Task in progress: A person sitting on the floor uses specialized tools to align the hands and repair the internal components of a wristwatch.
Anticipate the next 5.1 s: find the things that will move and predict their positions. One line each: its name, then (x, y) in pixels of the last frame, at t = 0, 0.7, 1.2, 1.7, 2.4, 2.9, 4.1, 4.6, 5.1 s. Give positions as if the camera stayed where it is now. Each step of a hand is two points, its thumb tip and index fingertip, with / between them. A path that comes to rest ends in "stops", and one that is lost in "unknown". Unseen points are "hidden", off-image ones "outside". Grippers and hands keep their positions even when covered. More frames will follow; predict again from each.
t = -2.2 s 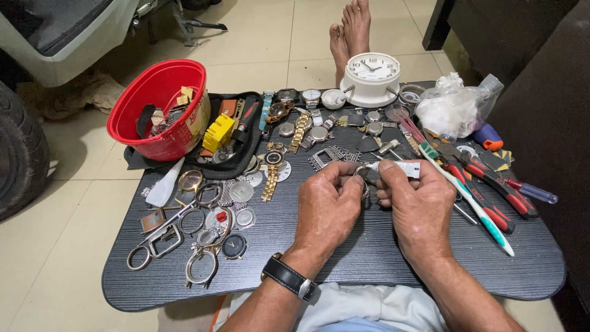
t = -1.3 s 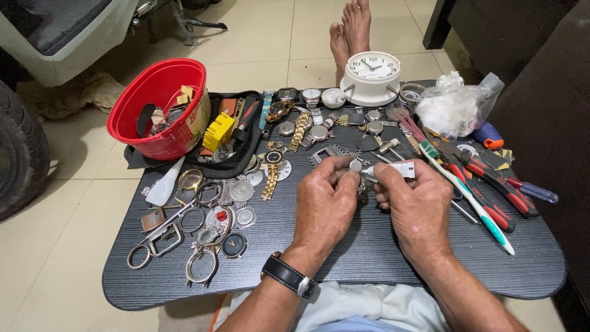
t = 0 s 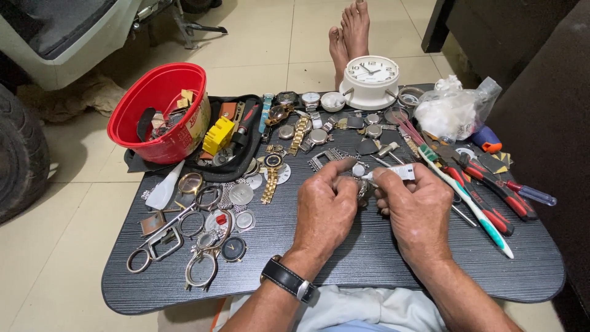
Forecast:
small white glue tube: (393, 172) (399, 167) (390, 163) (398, 173) (401, 163) (392, 165) (388, 165) (388, 164) (403, 161)
left hand: (344, 186)/(353, 164) (341, 185)/(352, 168) (357, 185)/(359, 161) (364, 183)/(357, 162) (365, 185)/(366, 169) (363, 183)/(365, 167) stops
right hand: (377, 173)/(384, 179) (387, 162)/(391, 167) (382, 168)/(388, 155) (379, 169)/(387, 158) (399, 161)/(400, 150) (386, 167)/(390, 155) (381, 172)/(388, 157) (381, 170)/(385, 157) (409, 161)/(405, 158)

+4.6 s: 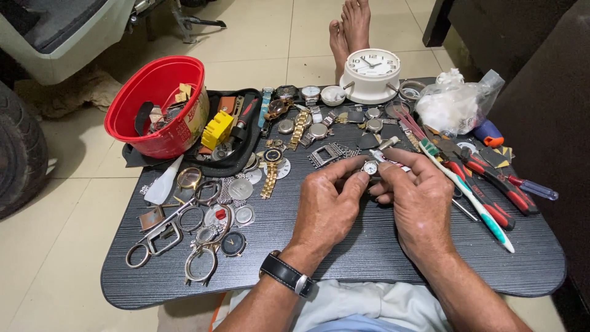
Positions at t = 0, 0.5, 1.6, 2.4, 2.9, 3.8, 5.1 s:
small silver wristwatch with white dial: (370, 168) (370, 169) (357, 168) stops
small white glue tube: (389, 160) (404, 157) (386, 161) (391, 160) (390, 161) stops
left hand: (362, 178)/(366, 161) (363, 178)/(366, 162) (358, 175)/(353, 161) (347, 172)/(352, 162) (347, 173)/(353, 163) (350, 176)/(355, 163) (347, 173)/(357, 158)
right hand: (382, 166)/(387, 153) (410, 157)/(406, 154) (381, 168)/(384, 151) (378, 169)/(389, 151) (377, 173)/(386, 151) stops

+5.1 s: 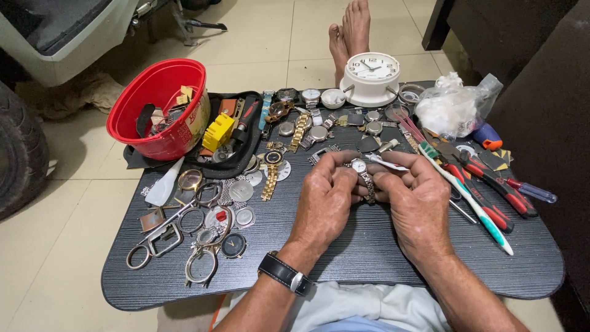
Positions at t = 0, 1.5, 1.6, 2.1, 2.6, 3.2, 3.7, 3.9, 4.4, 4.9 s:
small white glue tube: (386, 163) (402, 164) stops
right hand: (376, 177)/(384, 155) (411, 152)/(401, 162) stops

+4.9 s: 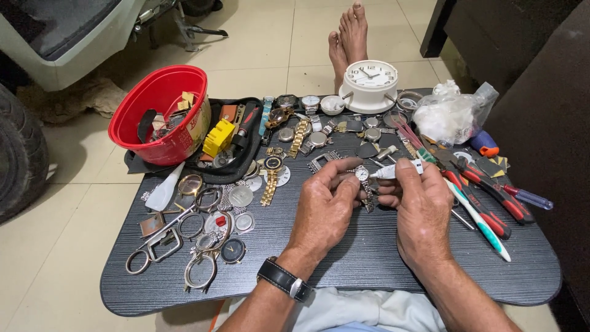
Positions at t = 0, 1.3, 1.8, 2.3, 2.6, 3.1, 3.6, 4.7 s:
left hand: (351, 182)/(359, 162) (351, 183)/(358, 164) (352, 183)/(358, 164) (353, 185)/(360, 166) (351, 183)/(357, 162) (353, 185)/(352, 170) (351, 181)/(350, 167) (349, 177)/(352, 177)
right hand: (403, 159)/(396, 170) (405, 158)/(395, 168) (404, 158)/(394, 168) (412, 155)/(404, 165) (392, 176)/(400, 169) (368, 182)/(369, 175) (374, 179)/(368, 176) (364, 185)/(364, 175)

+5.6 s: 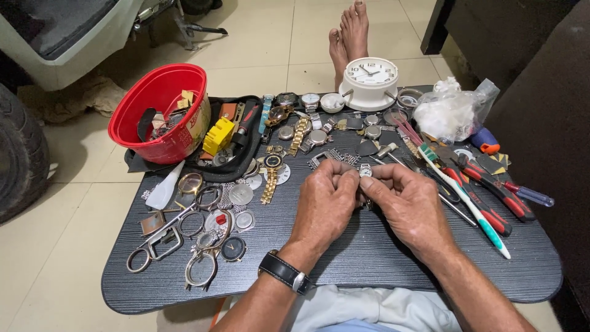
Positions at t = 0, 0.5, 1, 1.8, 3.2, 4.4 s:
right hand: (360, 181)/(363, 174) (360, 180)/(365, 172) (362, 180)/(360, 176) (372, 175)/(361, 192) stops

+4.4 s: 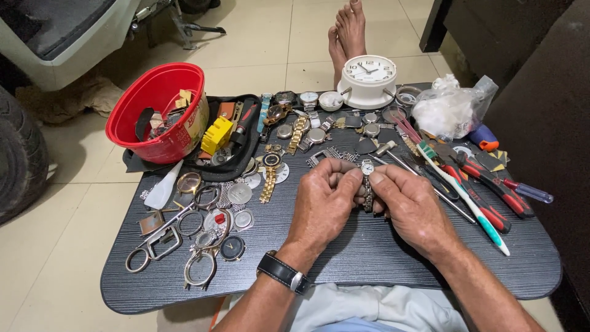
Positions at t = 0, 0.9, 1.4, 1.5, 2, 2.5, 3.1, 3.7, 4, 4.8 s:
small silver wristwatch with white dial: (367, 169) (366, 169) (366, 168) (366, 167) (335, 160) (303, 138) hidden hidden hidden hidden
left hand: (356, 174)/(357, 174) (353, 174)/(356, 175) (355, 173)/(357, 171) (358, 173)/(360, 174) (329, 160)/(336, 166) (298, 144)/(298, 138) (281, 106)/(284, 100) (285, 105)/(289, 96) (302, 120)/(296, 115) (290, 113)/(301, 112)
right hand: (373, 176)/(361, 189) (372, 176)/(361, 191) (373, 176)/(359, 188) (373, 174)/(360, 184) (384, 174)/(381, 171) (373, 185)/(376, 179) (373, 182)/(377, 182) (379, 172)/(378, 168) stops

